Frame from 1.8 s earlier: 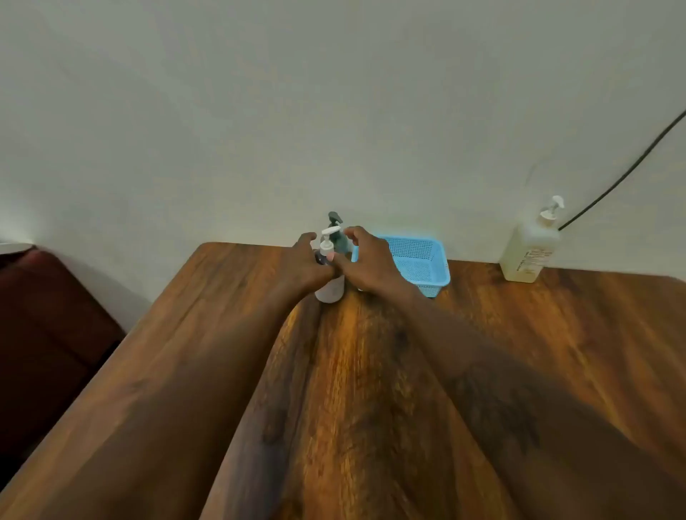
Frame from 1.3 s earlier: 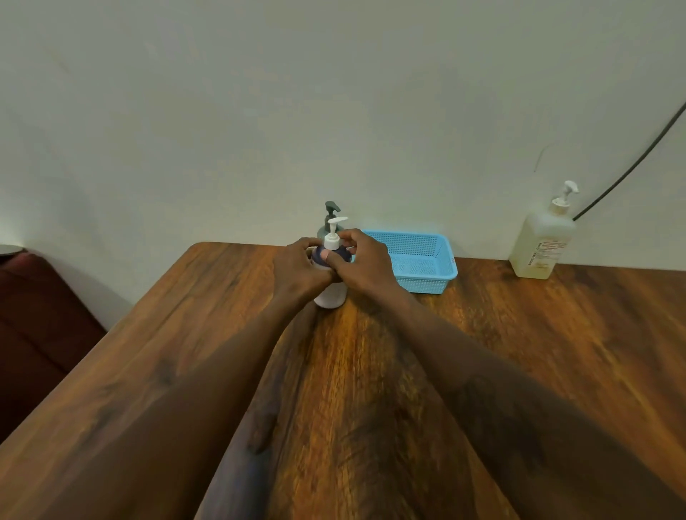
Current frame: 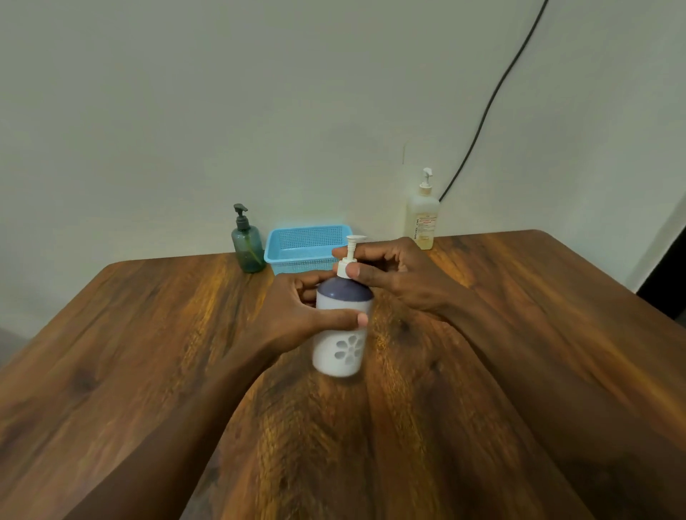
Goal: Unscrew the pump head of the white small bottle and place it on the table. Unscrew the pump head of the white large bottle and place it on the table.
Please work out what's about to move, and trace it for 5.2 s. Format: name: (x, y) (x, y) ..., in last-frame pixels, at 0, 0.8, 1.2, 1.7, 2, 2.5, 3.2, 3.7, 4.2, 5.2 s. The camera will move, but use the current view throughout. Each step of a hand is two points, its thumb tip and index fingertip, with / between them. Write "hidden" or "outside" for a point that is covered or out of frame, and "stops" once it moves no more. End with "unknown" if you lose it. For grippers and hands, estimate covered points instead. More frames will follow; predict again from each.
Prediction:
small white bottle with purple top: (342, 328) (301, 321) (290, 332) (282, 346) (249, 352) (263, 356) (270, 361) (278, 369) stops
small white pump head: (348, 263) (312, 274) (301, 291) (321, 307) (353, 301) (330, 347) (321, 380) stops
large white rectangular bottle: (422, 220) (422, 220) (422, 220) (422, 220) (422, 220) (422, 220) (422, 220) (422, 220) (422, 220) (410, 241)
left hand: (359, 320)/(349, 274) (327, 324)/(305, 278) (315, 338)/(291, 286) (302, 365)/(292, 312) (267, 362)/(250, 309) (277, 364)/(255, 313) (292, 355)/(264, 294) (369, 248)/(342, 205) (417, 229)/(396, 198) (424, 230)/(413, 211)
right hand: (347, 270)/(337, 261) (294, 288)/(311, 271) (294, 312)/(287, 273) (327, 320)/(307, 305) (354, 314)/(336, 297) (325, 351)/(335, 341) (321, 367)/(333, 372) (375, 243)/(389, 236) (422, 203)/(443, 194) (408, 195)/(415, 200)

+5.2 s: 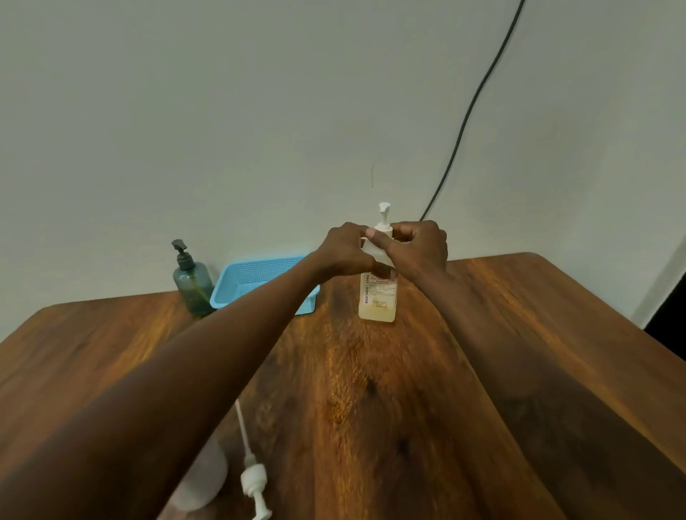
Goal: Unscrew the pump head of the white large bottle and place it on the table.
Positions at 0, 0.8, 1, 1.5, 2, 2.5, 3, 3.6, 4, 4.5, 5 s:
large white rectangular bottle: (378, 280) (280, 394) (273, 398) (284, 400) (307, 394) (320, 400) (316, 397) (310, 393) (315, 399) (309, 411) (316, 394)
large white pump head with cream collar: (384, 221) (241, 298) (256, 311) (271, 318) (290, 317) (311, 331) (348, 312) (413, 299) (384, 404) (363, 428) (344, 463)
left hand: (392, 268)/(380, 244) (285, 388)/(275, 331) (285, 397)/(274, 335) (297, 410)/(284, 336) (323, 392)/(300, 336) (335, 401)/(318, 343) (325, 409)/(309, 346) (313, 400)/(300, 353) (318, 409)/(301, 355) (300, 409)/(289, 324) (175, 461)/(184, 357)
right hand: (371, 228)/(382, 233) (243, 299)/(247, 304) (226, 323)/(277, 305) (246, 322)/(292, 292) (271, 322)/(313, 270) (300, 343)/(309, 265) (331, 302)/(338, 264) (390, 285)/(411, 258) (366, 378)/(385, 375) (348, 408)/(367, 398) (302, 429)/(315, 349)

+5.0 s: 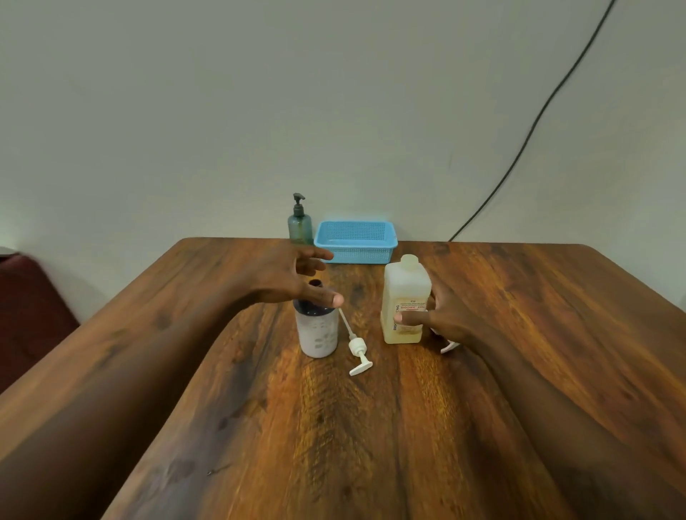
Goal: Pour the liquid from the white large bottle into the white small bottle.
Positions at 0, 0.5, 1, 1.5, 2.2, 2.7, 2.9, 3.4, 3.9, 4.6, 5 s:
small white bottle with purple top: (316, 322) (319, 319) (314, 296) (314, 290) (317, 290) (317, 291) (316, 292) (316, 293) stops
large white rectangular bottle: (405, 301) (402, 302) (371, 262) (365, 252) stops
left hand: (341, 295)/(333, 250) (322, 331)/(320, 288) (329, 306)/(316, 263) (334, 297)/(320, 253) (335, 300)/(321, 252) (333, 303)/(320, 255) (332, 304)/(319, 256) (331, 306)/(320, 258) (332, 308)/(321, 259) stops
right hand: (397, 317)/(407, 270) (381, 303)/(402, 269) (347, 280)/(371, 233) (349, 266)/(367, 224) (361, 265)/(369, 224) (367, 266)/(367, 222) (367, 268)/(366, 222) (366, 266)/(365, 223) (369, 270)/(366, 225) stops

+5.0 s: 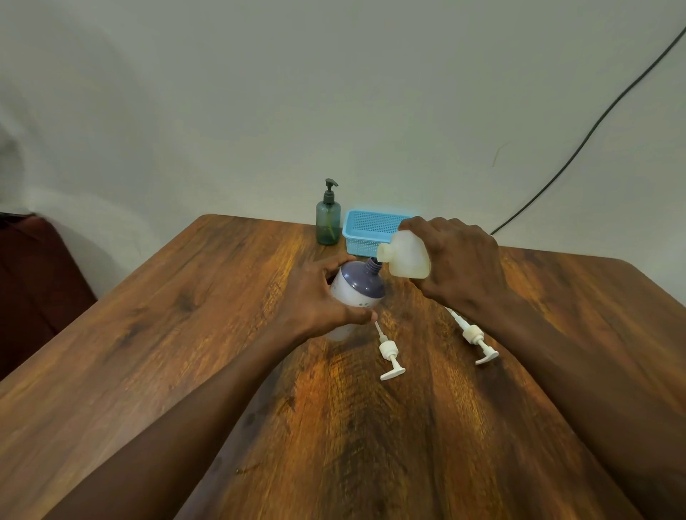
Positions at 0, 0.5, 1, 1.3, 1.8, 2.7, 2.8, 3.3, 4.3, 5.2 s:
small white bottle with purple top: (355, 296) (354, 297) (355, 298) (355, 298) (354, 299) (353, 302) (352, 301) (351, 301) (352, 304) (365, 305)
large white rectangular bottle: (411, 255) (411, 256) (410, 257) (410, 257) (410, 257) (410, 258) (409, 257) (407, 258) (409, 261) (423, 262)
left hand: (375, 315)/(366, 258) (373, 315)/(364, 259) (374, 316)/(364, 264) (373, 317)/(364, 262) (372, 317)/(362, 263) (373, 318)/(362, 265) (371, 317)/(361, 265) (367, 318)/(357, 266) (370, 322)/(360, 269) (387, 321)/(375, 269)
right hand: (410, 273)/(413, 224) (410, 274)/(413, 225) (411, 275)/(413, 226) (412, 276)/(411, 226) (411, 277)/(412, 227) (412, 276)/(410, 229) (411, 275)/(409, 228) (410, 275)/(407, 229) (415, 281)/(410, 231) (400, 286)/(420, 236)

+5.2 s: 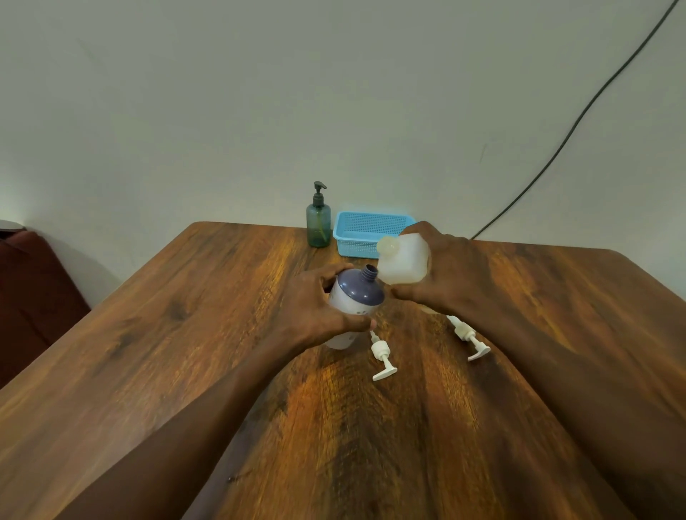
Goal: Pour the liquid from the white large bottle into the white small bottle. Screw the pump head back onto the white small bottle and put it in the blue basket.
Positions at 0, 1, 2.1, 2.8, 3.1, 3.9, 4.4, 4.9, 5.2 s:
small white bottle with purple top: (353, 306) (359, 308) (304, 320) (315, 320) (321, 304) (325, 290) (326, 288) (330, 280) (329, 270)
small white pump head: (381, 350) (381, 350) (357, 254) (356, 209) (334, 235) (335, 240) (335, 242) (338, 234) (335, 220)
large white rectangular bottle: (407, 261) (421, 292) (422, 299) stops
left hand: (374, 321)/(361, 270) (381, 322)/(363, 271) (324, 331)/(304, 284) (335, 330)/(316, 280) (344, 312)/(317, 263) (354, 294)/(326, 247) (355, 293)/(328, 249) (357, 285)/(332, 240) (355, 274)/(332, 234)
right hand: (386, 285)/(405, 234) (407, 284)/(436, 236) (355, 256)/(352, 234) (358, 218)/(357, 198) (335, 244)/(334, 220) (329, 237)/(331, 208) (329, 253)/(328, 212) (330, 242)/(343, 194) (319, 230)/(340, 193)

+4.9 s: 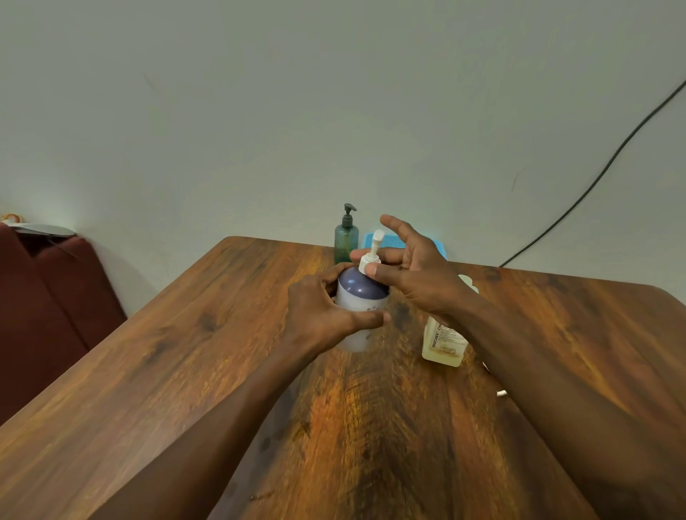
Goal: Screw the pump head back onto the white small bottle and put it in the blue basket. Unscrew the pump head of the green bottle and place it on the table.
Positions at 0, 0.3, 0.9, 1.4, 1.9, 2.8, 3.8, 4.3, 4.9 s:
small white bottle with purple top: (360, 305) (359, 294) (373, 238) (384, 216) (385, 238) (381, 245) (391, 240) hidden hidden
small white pump head: (371, 259) (369, 246) (384, 197) (393, 181) (390, 209) (384, 219) (387, 220) stops
green pump bottle: (345, 241) (345, 241) (345, 241) (345, 241) (345, 241) (345, 241) (371, 225) (364, 310) (357, 327)
left hand: (389, 311)/(365, 265) (386, 300)/(365, 259) (401, 238)/(375, 212) (404, 219)/(386, 196) (399, 246)/(387, 227) (354, 238)/(329, 213) (397, 225)/(369, 209) (386, 310)/(378, 284) (385, 325)/(366, 288)
right hand: (363, 267)/(377, 221) (353, 255)/(375, 220) (375, 183)/(406, 197) (387, 183)/(391, 177) (386, 209)/(387, 211) (380, 219)/(392, 208) (368, 199)/(379, 198) (380, 272)/(366, 244) (368, 297)/(369, 247)

